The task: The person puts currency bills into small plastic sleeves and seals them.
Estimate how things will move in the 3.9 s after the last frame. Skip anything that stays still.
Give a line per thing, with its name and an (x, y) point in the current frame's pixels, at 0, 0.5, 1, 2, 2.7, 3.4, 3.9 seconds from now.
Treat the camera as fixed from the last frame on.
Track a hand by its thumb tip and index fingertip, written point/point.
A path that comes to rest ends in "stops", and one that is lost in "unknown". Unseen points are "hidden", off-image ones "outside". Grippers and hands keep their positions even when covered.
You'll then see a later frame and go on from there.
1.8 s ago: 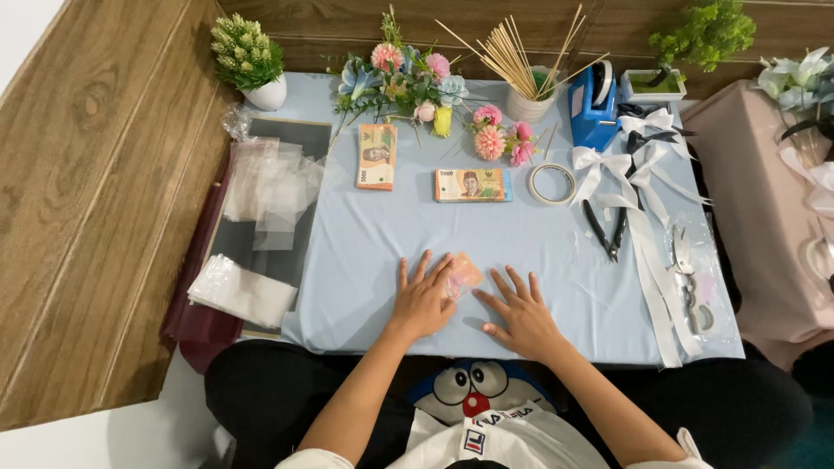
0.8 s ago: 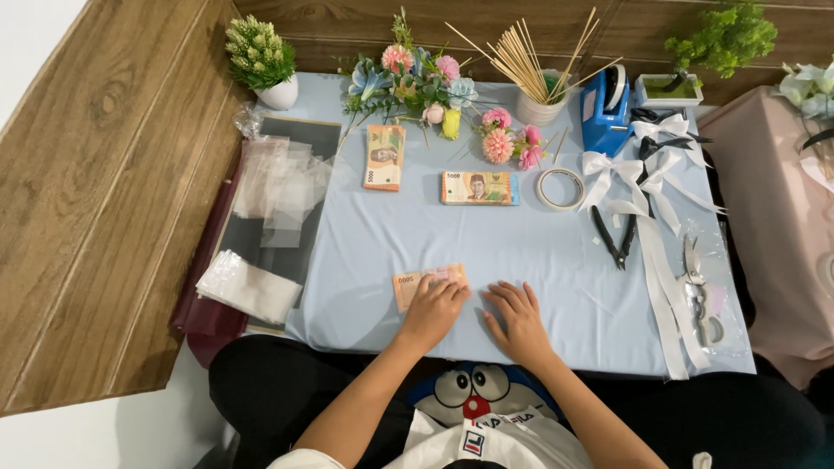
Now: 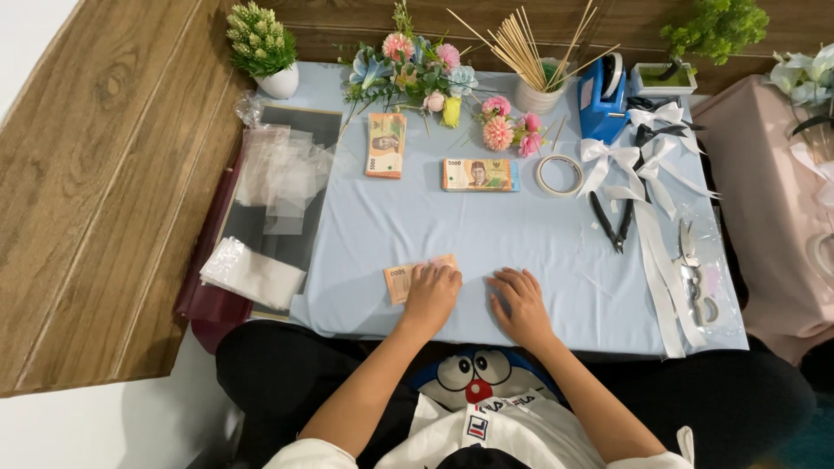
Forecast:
orange 5000 banknote in a clear sleeve: (420, 279) (476, 280) (475, 293) (391, 189) (378, 142) stops
small clear plastic sleeve: hidden hidden hidden hidden (312, 166) (357, 195) (491, 263)
left hand: (459, 281)/(453, 281) (460, 288)/(460, 284) (455, 274)/(453, 273) (382, 197)/(374, 181) (316, 171)/(297, 162) (354, 191)/(350, 193) (453, 280)/(450, 267)
right hand: (490, 296)/(487, 281) (488, 297)/(503, 257) (477, 291)/(480, 299) (528, 259)/(527, 256) (529, 259)/(529, 250) (521, 260)/(525, 254) (502, 267)/(509, 238)

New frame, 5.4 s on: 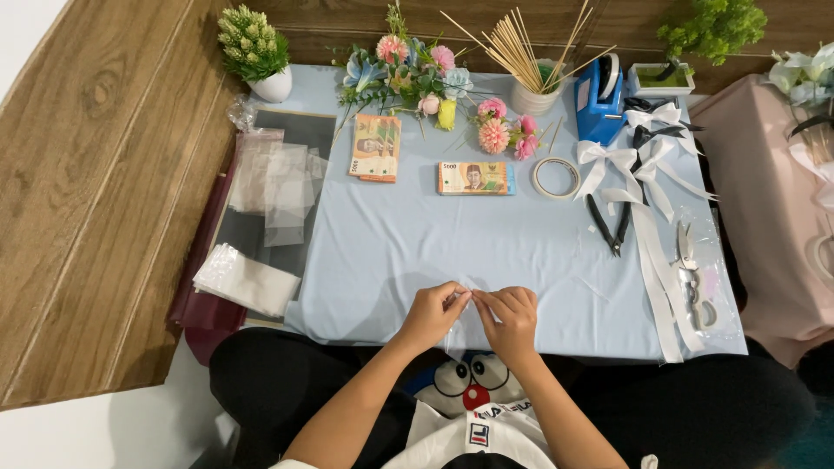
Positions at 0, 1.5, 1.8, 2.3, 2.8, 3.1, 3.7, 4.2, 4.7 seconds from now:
orange 5000 banknote: (473, 177) (473, 177) (473, 177) (479, 175) (475, 221) (472, 251) (411, 295) (412, 284) (418, 263)
small clear plastic sleeve: (469, 296) (435, 269) (406, 255) (386, 244) (386, 244) (394, 250) (401, 246) (401, 242) (410, 248)
left hand: (469, 298)/(471, 298) (424, 269)/(424, 264) (374, 243)/(368, 242) (386, 247)/(375, 232) (382, 243)/(382, 236) (388, 246)/(388, 236) (393, 254)/(395, 234) (398, 258)/(396, 233) (409, 259)/(405, 235)
right hand: (478, 294)/(475, 294) (486, 233)/(490, 221) (492, 180)/(513, 172) (491, 181)/(514, 167) (491, 233)/(497, 233) (497, 263)/(483, 247) (455, 312)/(416, 301) (445, 305)/(416, 290) (437, 286)/(419, 269)

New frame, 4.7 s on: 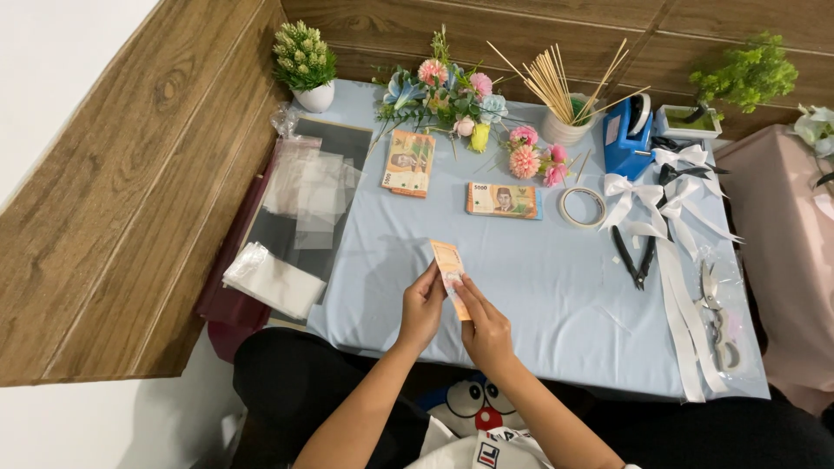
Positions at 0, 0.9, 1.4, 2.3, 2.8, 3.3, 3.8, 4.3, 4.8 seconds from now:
orange 5000 banknote: (453, 279) (470, 281) (471, 277) (469, 278) (467, 275) (463, 269) (463, 266) (463, 267) (471, 258)
small clear plastic sleeve: (446, 263) (458, 264) (465, 272) (466, 276) (465, 274) (462, 269) (463, 266) (464, 270) (477, 260)
left hand: (442, 274)/(440, 250) (463, 295)/(462, 268) (451, 268)/(440, 265) (460, 274)/(455, 269) (453, 270)/(452, 271) (452, 272)/(453, 272) (455, 275)/(455, 277) (456, 272)/(437, 261) (432, 258)/(429, 253)
right hand: (471, 303)/(455, 284) (474, 289)/(472, 264) (476, 287)/(476, 285) (461, 291)/(475, 314) (461, 291)/(474, 311) (469, 292)/(473, 307) (473, 292)/(476, 308) (473, 290)/(478, 304) (532, 288)/(535, 276)

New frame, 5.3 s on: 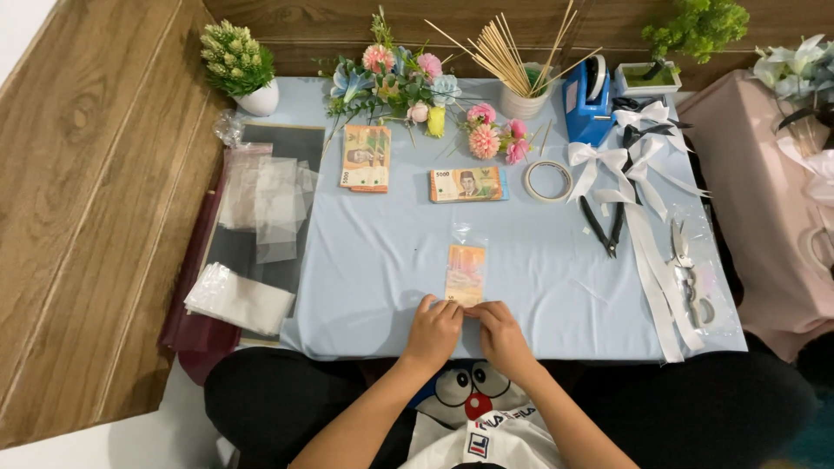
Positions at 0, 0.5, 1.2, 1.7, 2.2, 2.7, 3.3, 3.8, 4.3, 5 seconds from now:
orange 5000 banknote: (465, 280) (463, 278) (459, 279) (458, 280) (460, 278) (460, 278) (463, 283) (461, 283) (463, 286) (465, 301)
small clear plastic sleeve: (465, 274) (463, 272) (458, 273) (456, 274) (461, 272) (461, 271) (463, 277) (461, 278) (462, 280) (465, 294)
left hand: (464, 315)/(462, 311) (473, 343)/(460, 304) (474, 346)/(462, 306) (472, 342)/(462, 307) (470, 341)/(462, 306) (467, 336)/(462, 308) (484, 375)/(489, 341) unknown
right hand: (486, 321)/(466, 315) (485, 267)/(470, 248) (469, 268)/(448, 253) (458, 274)/(446, 254) (463, 300)/(457, 281) (468, 302)/(461, 286) (465, 270)/(455, 269) (465, 271)/(455, 260) (466, 270)/(456, 258) (470, 290)/(471, 285)

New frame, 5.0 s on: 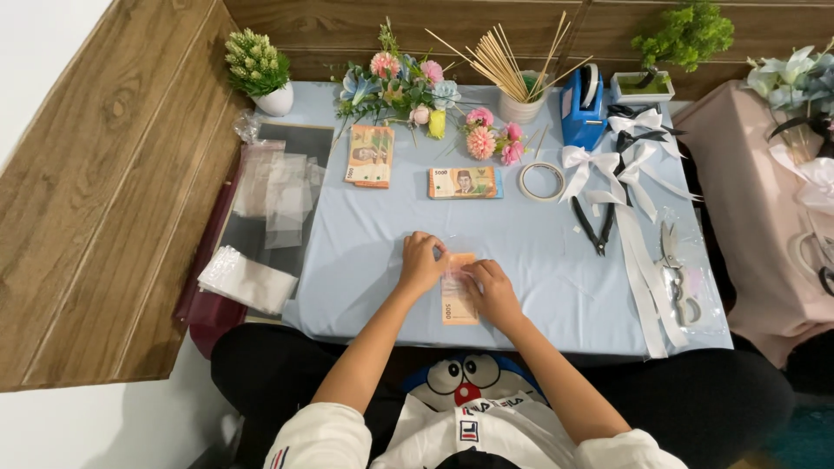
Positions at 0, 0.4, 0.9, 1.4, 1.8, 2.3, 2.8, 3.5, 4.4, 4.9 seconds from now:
orange 5000 banknote: (459, 289) (458, 273) (450, 299) (441, 288) (436, 280) (438, 275) (440, 272) (443, 290) (398, 241) (370, 154)
small clear plastic sleeve: (459, 283) (458, 266) (448, 293) (440, 281) (436, 275) (439, 272) (440, 271) (443, 290) (398, 241) (370, 154)
left hand: (448, 256)/(442, 253) (464, 266)/(447, 254) (433, 273)/(422, 262) (432, 273)/(432, 268) (425, 270)/(426, 267) (425, 271)/(426, 267) (426, 271)/(427, 271) (434, 275)/(431, 267) (385, 234)/(378, 234) (361, 149)/(347, 147)
right hand: (463, 278)/(463, 273) (457, 276)/(460, 260) (456, 290)/(479, 252) (450, 275)/(449, 263) (449, 272)/(449, 261) (455, 270)/(454, 263) (457, 271)/(456, 268) (462, 273)/(463, 271) (526, 253)/(525, 249) (526, 257)/(525, 250)

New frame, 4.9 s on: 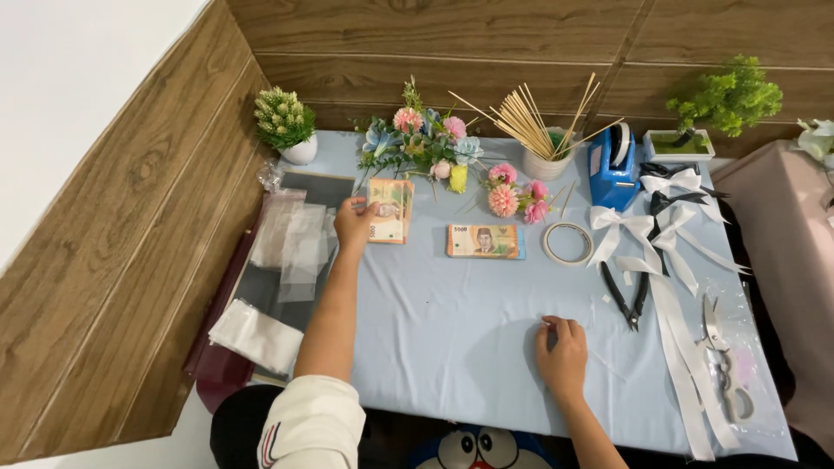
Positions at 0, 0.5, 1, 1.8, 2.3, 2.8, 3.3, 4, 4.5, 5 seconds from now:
orange 5000 banknote: (386, 210) (397, 204) (402, 208) hidden hidden hidden hidden hidden hidden (479, 372)
small clear plastic sleeve: (386, 210) (397, 204) (402, 208) hidden hidden hidden hidden hidden hidden (479, 372)
stack of sleeved orange banknotes: (390, 214) (397, 207) (402, 212) (482, 355) (481, 360) (479, 357) (479, 356) (489, 357) (499, 352) (476, 372)
left hand: (377, 206)/(363, 203) (410, 207)/(380, 206) (407, 213)/(392, 203) (479, 361)/(489, 342) (462, 376)/(457, 356) (461, 373)/(449, 343) (464, 367)/(454, 347) (478, 367)/(486, 358) (489, 370)/(485, 358) (489, 369)/(480, 359)
right hand: (546, 329)/(545, 321) (542, 325)/(542, 317) (542, 327)/(542, 318) (525, 376)/(533, 339) (507, 380)/(527, 332) (504, 380)/(517, 327) (496, 365)/(503, 339) (499, 364)/(505, 353) (500, 365)/(524, 337) (477, 381)/(497, 366)

